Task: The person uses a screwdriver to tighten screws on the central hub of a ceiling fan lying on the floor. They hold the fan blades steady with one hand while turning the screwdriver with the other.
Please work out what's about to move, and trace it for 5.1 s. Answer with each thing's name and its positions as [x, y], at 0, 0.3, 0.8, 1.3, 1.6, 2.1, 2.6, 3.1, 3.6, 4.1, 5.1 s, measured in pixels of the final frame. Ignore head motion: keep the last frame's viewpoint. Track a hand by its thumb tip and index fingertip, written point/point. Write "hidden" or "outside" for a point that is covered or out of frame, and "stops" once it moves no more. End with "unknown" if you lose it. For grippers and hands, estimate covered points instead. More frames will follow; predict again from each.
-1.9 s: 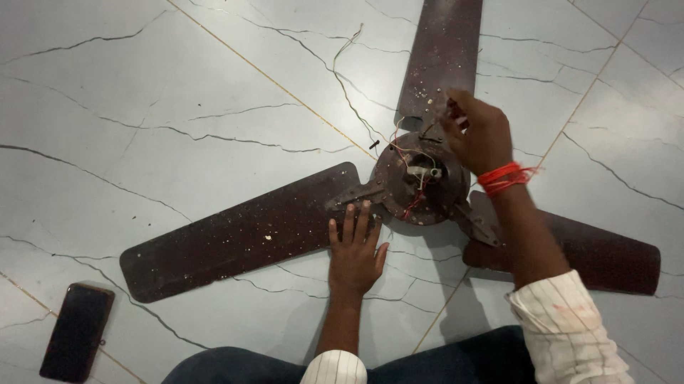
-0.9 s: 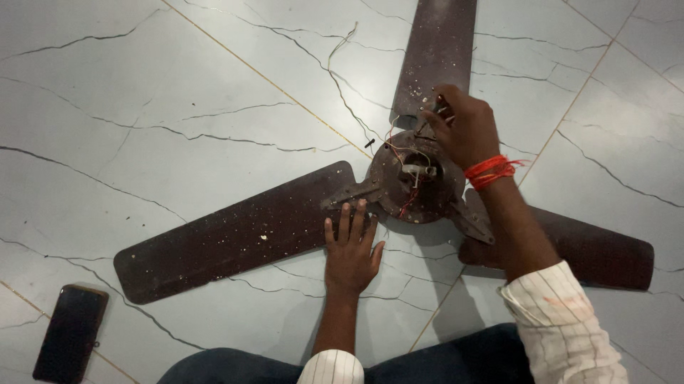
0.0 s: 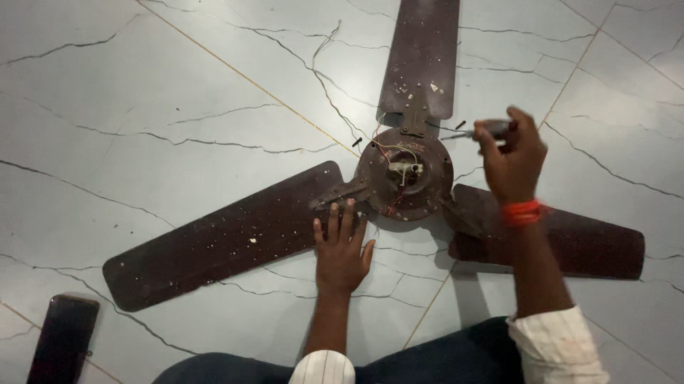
screwdriver with red cap: [484, 130] [471, 143] [478, 136] [511, 146] [477, 146] [474, 143] [460, 158] [483, 176] [463, 177] [452, 181] [506, 155]
small black screw: [461, 125] [461, 125] [461, 125] [461, 125] [461, 125] [461, 125] [452, 150] [462, 154] [450, 160] [444, 166] [443, 172]
left hand: [374, 241]/[363, 216] [370, 246]/[363, 221] [370, 243]/[362, 210] [373, 238]/[365, 183] [376, 245]/[367, 185] [375, 245]/[368, 188] [377, 245]/[370, 188] [375, 245]/[371, 187] stops
right hand: [484, 125]/[502, 108] [468, 146]/[485, 129] [479, 138]/[497, 121] [500, 146]/[524, 127] [471, 140]/[471, 137] [472, 144]/[470, 136] [457, 156]/[460, 154] [465, 163]/[465, 161] [457, 173]/[456, 163] [456, 184]/[445, 171] [484, 152]/[503, 139]

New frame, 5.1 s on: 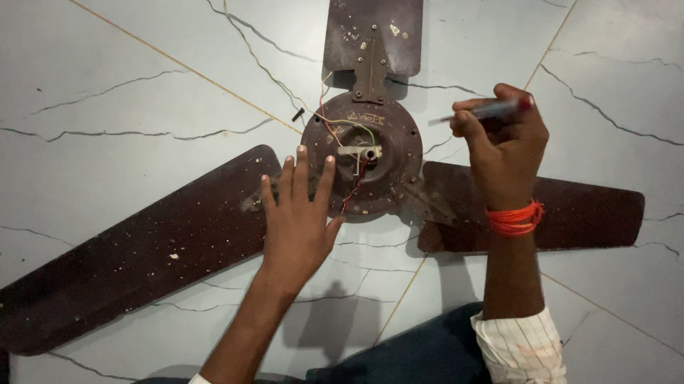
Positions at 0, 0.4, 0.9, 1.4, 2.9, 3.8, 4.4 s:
screwdriver with red cap: [489, 110] [470, 111] [462, 109] [464, 113] [448, 120] stops
right hand: [461, 107]/[486, 88] [453, 114]/[492, 79] [447, 122]/[497, 83] [452, 130]/[491, 87] [445, 120]/[459, 102] [440, 121]/[459, 104] [455, 123]/[470, 93]

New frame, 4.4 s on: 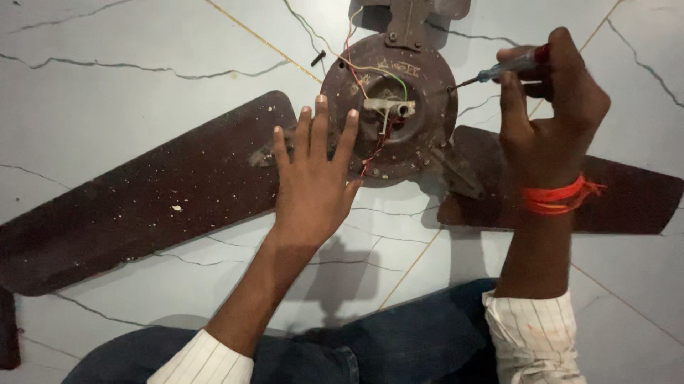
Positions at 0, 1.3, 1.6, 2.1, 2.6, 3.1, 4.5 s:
screwdriver with red cap: [509, 67] [489, 70] [496, 73] [501, 70] [501, 70] [498, 73] [494, 83]
right hand: [510, 72]/[544, 30] [487, 81]/[511, 52] [484, 60]/[515, 37] [495, 71]/[532, 40] [499, 73]/[529, 41] [490, 75]/[520, 54] [470, 83]/[524, 49]

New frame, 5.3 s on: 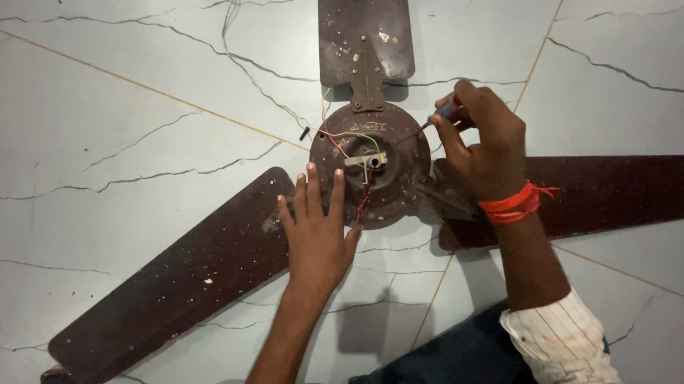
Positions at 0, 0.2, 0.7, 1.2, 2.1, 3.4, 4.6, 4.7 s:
screwdriver with red cap: [446, 111] [440, 117] [447, 112] [442, 119] [435, 125] [437, 125] [448, 114] [448, 111]
small black screw: [305, 133] [305, 133] [305, 133] [305, 133] [305, 133] [305, 133] [299, 112] [299, 113]
left hand: [362, 228]/[337, 172] [360, 226]/[337, 171] [361, 229]/[337, 172] [361, 228]/[335, 173] [361, 229]/[335, 172] [362, 231]/[336, 173] [299, 123]/[300, 121] [295, 123]/[296, 121]
right hand: [430, 115]/[450, 86] [426, 126]/[445, 99] [424, 111]/[458, 78] [430, 108]/[456, 104] [425, 127]/[444, 128] [417, 127]/[445, 124] [419, 120]/[449, 115] [420, 121]/[451, 112]

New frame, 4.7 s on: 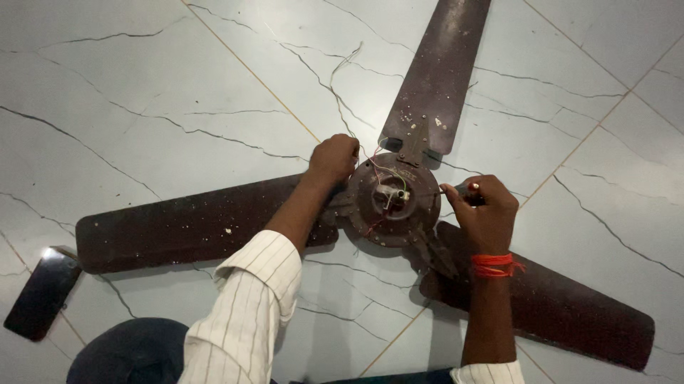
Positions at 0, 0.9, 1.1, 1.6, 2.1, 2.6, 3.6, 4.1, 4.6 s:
small black screw: [356, 153] [367, 156] [350, 173] hidden hidden hidden hidden hidden hidden
left hand: [350, 157]/[352, 157] [366, 157]/[365, 146] [346, 175]/[345, 166] [351, 184]/[350, 180] [351, 202]/[349, 192] [348, 189]/[354, 179] [350, 191]/[357, 182] stops
right hand: [443, 188]/[467, 192] [448, 184]/[472, 186] [452, 183]/[470, 184] [450, 187]/[466, 188] [452, 187]/[465, 184] [464, 190]/[473, 161] [466, 187]/[484, 162] [458, 182]/[472, 185] [460, 183]/[471, 197]

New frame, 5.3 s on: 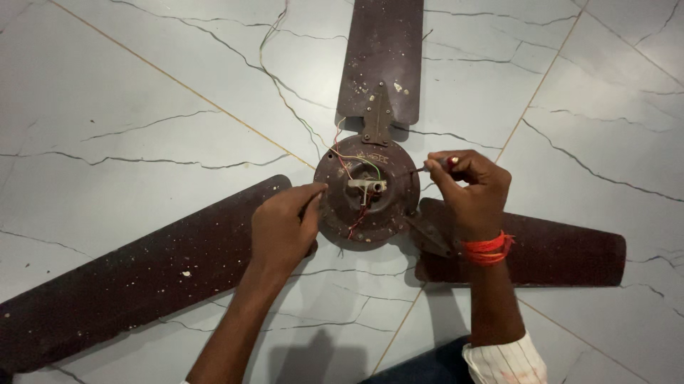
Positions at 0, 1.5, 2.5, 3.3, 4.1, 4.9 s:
left hand: [317, 198]/[321, 185] [320, 198]/[324, 188] [320, 198]/[325, 187] [324, 195]/[317, 188] [325, 159]/[327, 153] [313, 243]/[309, 207]
right hand: [431, 164]/[438, 168] [441, 153]/[444, 156] [443, 153]/[450, 149] [449, 154]/[453, 149] [445, 161]/[457, 144] [446, 163]/[455, 144]

